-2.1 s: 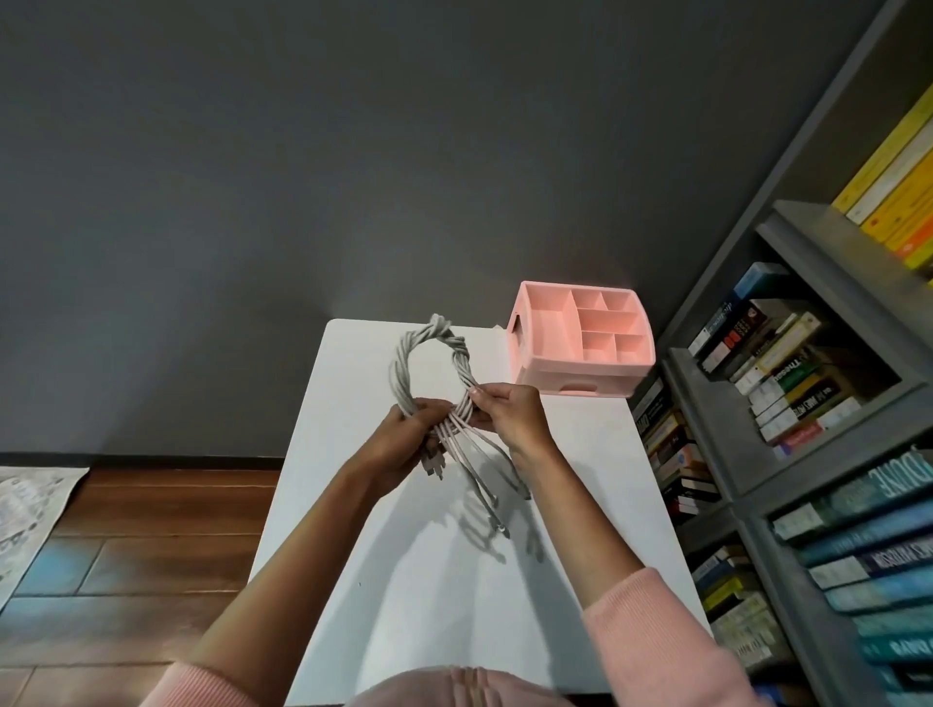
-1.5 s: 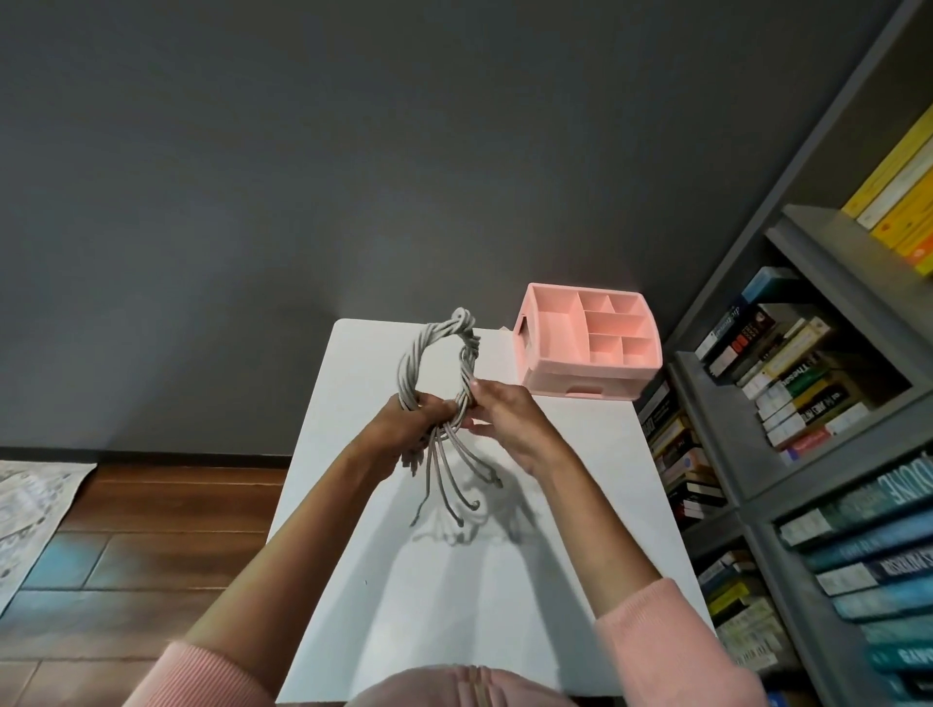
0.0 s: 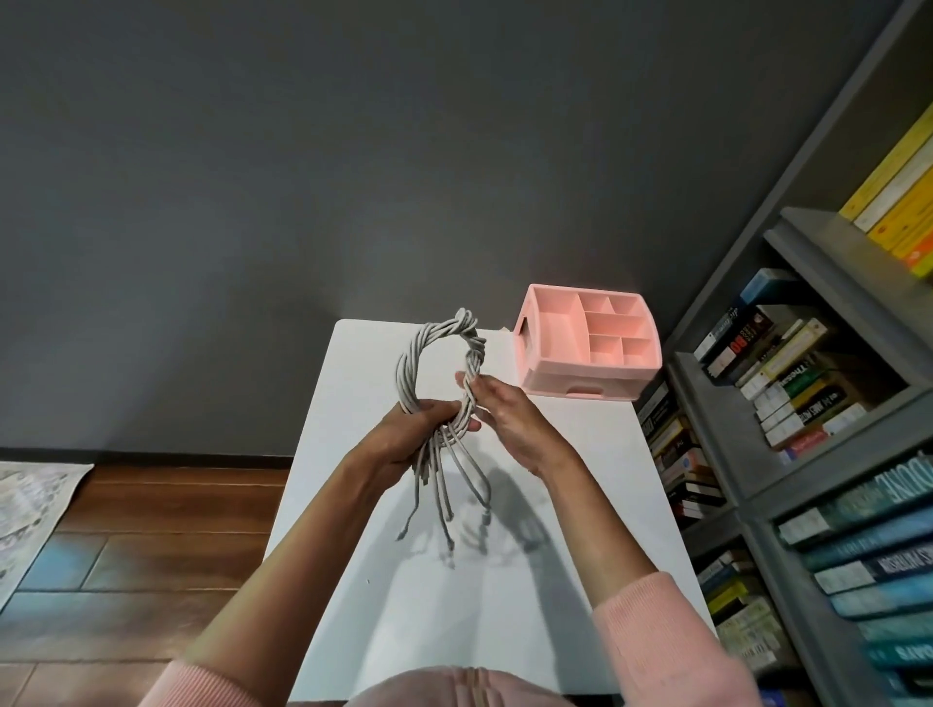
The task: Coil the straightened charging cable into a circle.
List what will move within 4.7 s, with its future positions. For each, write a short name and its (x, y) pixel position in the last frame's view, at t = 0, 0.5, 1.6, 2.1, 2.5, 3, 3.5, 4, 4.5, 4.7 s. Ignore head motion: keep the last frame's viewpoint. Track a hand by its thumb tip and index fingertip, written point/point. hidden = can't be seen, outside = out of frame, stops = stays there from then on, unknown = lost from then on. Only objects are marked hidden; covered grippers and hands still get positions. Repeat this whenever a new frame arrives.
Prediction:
left hand: (460, 406)/(474, 419) (455, 403)/(463, 420) (465, 407)/(466, 424) (460, 418)/(468, 422) (466, 413)/(484, 426) (473, 418)/(473, 433) (478, 420)/(480, 429) (476, 416)/(478, 425) (461, 401)/(481, 428) (477, 411)/(473, 425)
right hand: (468, 380)/(452, 377) (465, 386)/(470, 394) (453, 377)/(475, 378) (475, 381)/(466, 379) (472, 390)/(457, 384) (471, 374)/(463, 372) (468, 383)/(473, 376) (475, 378)/(469, 380) stops

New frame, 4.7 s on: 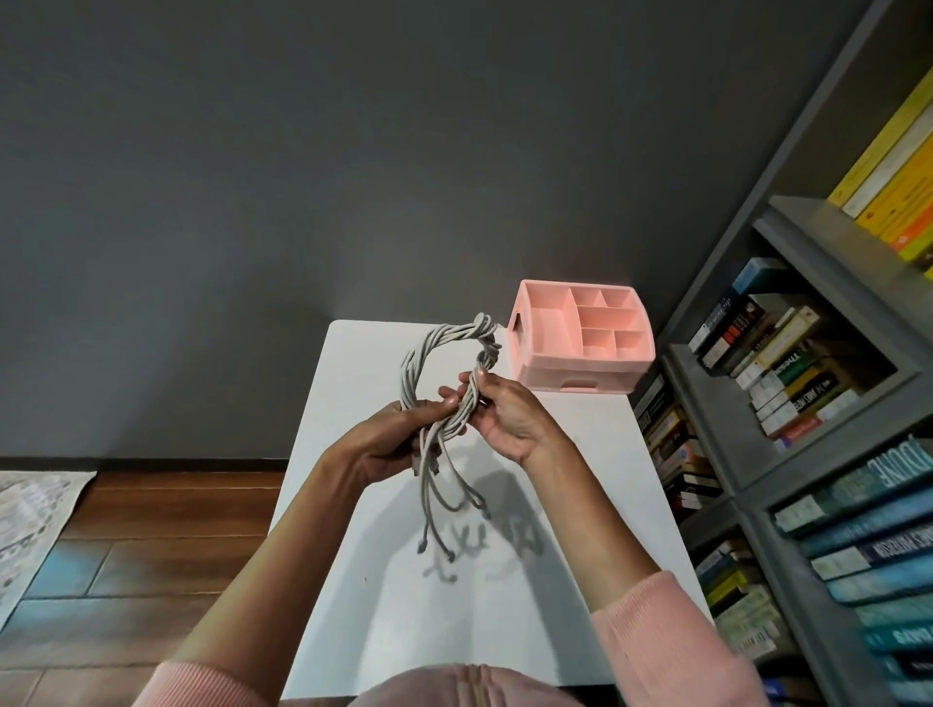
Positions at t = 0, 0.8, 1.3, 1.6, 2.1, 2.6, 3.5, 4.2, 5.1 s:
coiled white charging cable bundle: (449, 423) (448, 425) (478, 430) (479, 442) (475, 446) (477, 450) (482, 455) (472, 460) (454, 473)
left hand: (466, 406)/(463, 420) (433, 407)/(434, 426) (475, 394)/(464, 412) (463, 352)/(448, 320) (439, 362)/(459, 378) (469, 381)/(468, 364) (419, 394)/(469, 343) (460, 372)/(451, 391) (439, 382)/(432, 402)
right hand: (473, 371)/(461, 379) (466, 366)/(474, 385) (504, 357)/(506, 383) (482, 360)/(490, 389) (490, 350)/(503, 399) (490, 355)/(506, 404) (485, 354)/(484, 404) (493, 378)/(475, 394) (441, 419)/(443, 431)

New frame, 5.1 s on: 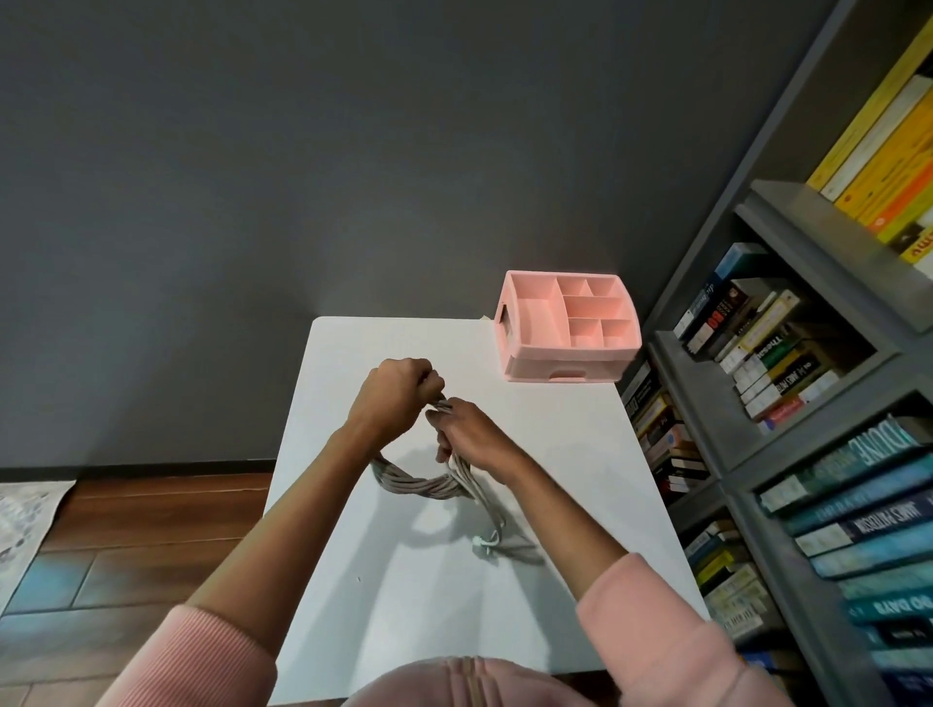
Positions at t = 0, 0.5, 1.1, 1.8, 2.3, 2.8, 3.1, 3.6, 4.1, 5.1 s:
coiled white charging cable bundle: (445, 469) (446, 441) (455, 406) (444, 405) (436, 401) (386, 381) (378, 377) (387, 371) (434, 371) (501, 407)
left hand: (427, 378)/(421, 398) (431, 382)/(396, 363) (447, 406)/(446, 414) (451, 396)/(450, 406) (456, 416)/(429, 420) (418, 391)/(383, 406) (410, 381)/(373, 400) (414, 374)/(367, 388) (405, 332)/(430, 396) (474, 392)/(472, 430)
right hand: (430, 416)/(433, 428) (445, 405)/(457, 408) (468, 363)/(485, 378) (455, 357)/(470, 379) (450, 366)/(440, 384) (431, 411)/(432, 401) (437, 395)/(435, 403) (451, 407)/(449, 433) (466, 439)/(469, 461) (463, 418)/(453, 423)

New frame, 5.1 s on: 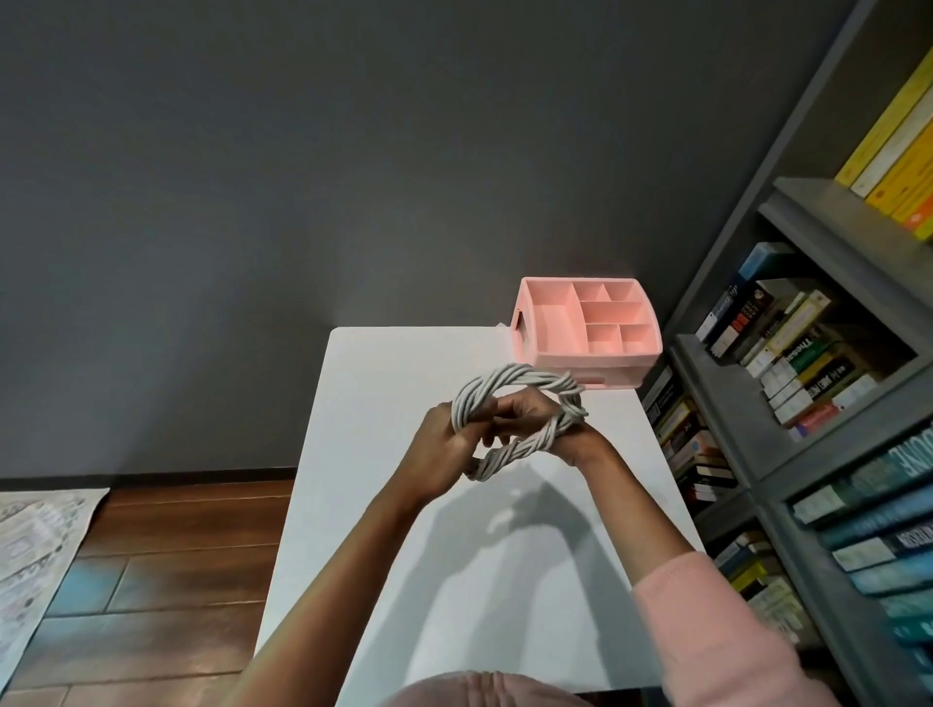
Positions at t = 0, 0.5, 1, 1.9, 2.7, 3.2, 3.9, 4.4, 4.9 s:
coiled white charging cable bundle: (518, 420) (508, 433) (482, 441) (469, 425) (473, 427) (486, 456) (484, 408) (474, 395) (441, 369)
left hand: (490, 404)/(488, 444) (488, 430)/(494, 455) (458, 444)/(458, 466) (439, 376)/(460, 420) (445, 378)/(453, 417) (456, 399)/(474, 441) (449, 399)/(463, 423) (460, 404)/(470, 379) (418, 356)/(427, 390)
right hand: (479, 430)/(470, 436) (485, 448)/(482, 430) (513, 403)/(504, 407) (470, 421)/(461, 421) (459, 400)/(467, 393) (469, 404)/(469, 405) (539, 328)/(547, 339) (523, 354)/(507, 378) (481, 371)/(491, 374)

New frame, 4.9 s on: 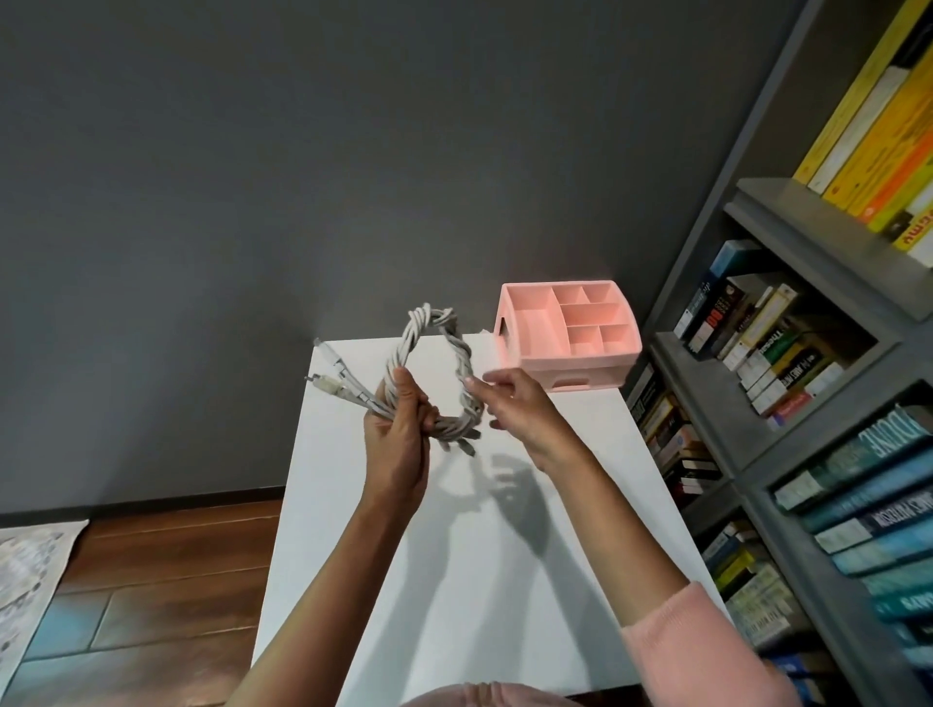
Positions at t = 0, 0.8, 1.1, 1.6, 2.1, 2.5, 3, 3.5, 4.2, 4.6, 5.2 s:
coiled white charging cable bundle: (426, 379) (416, 376) (432, 369) (421, 370) (429, 376) (398, 363) (403, 360) (436, 360) (433, 361) (433, 372) (432, 411)
left hand: (402, 367)/(412, 400) (407, 363)/(414, 403) (391, 355)/(408, 402) (366, 348)/(390, 384) (371, 357)/(395, 399) (341, 350)/(370, 384) (340, 346)/(380, 377) (361, 356)/(415, 347) (381, 379)/(413, 385) (405, 401)/(412, 397) (370, 390)/(385, 401)
right hand: (465, 379)/(475, 381) (447, 372)/(452, 381) (458, 355)/(475, 357) (461, 348)/(469, 340) (497, 309)/(480, 359) (475, 321)/(456, 363) (447, 382)/(453, 399) (444, 389)/(444, 390) (452, 377)/(456, 386) (448, 388)/(444, 405) (440, 390)/(511, 320)

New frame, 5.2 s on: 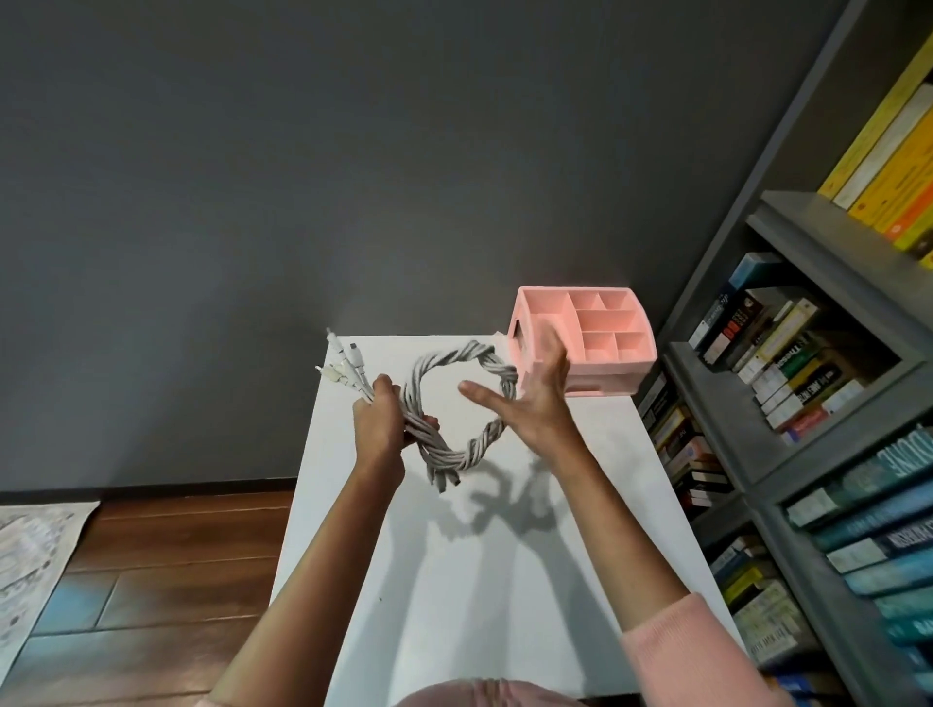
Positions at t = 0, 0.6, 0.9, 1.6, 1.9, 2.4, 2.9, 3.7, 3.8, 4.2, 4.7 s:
coiled white charging cable bundle: (449, 408) (473, 471) (487, 466) (481, 508) (485, 500) (496, 505) (478, 507) (484, 506) (485, 509) (482, 488) (488, 463)
left hand: (389, 384)/(403, 396) (471, 350)/(491, 401) (467, 392)/(488, 453) (502, 466)/(487, 491) (506, 465)/(485, 481) (488, 438)/(470, 454) (464, 430)/(458, 445) (484, 433)/(466, 455) (485, 434)/(472, 458) (479, 416)/(457, 438) (458, 411)/(448, 438)
right hand: (459, 387)/(531, 322) (432, 439)/(474, 439) (456, 418)/(481, 436) (458, 414)/(466, 412) (462, 398)/(476, 393) (474, 411)/(486, 412) (470, 469)/(447, 419) (465, 465)/(457, 450) (466, 467)/(456, 456) (476, 443)/(469, 442) (523, 368)/(467, 416)

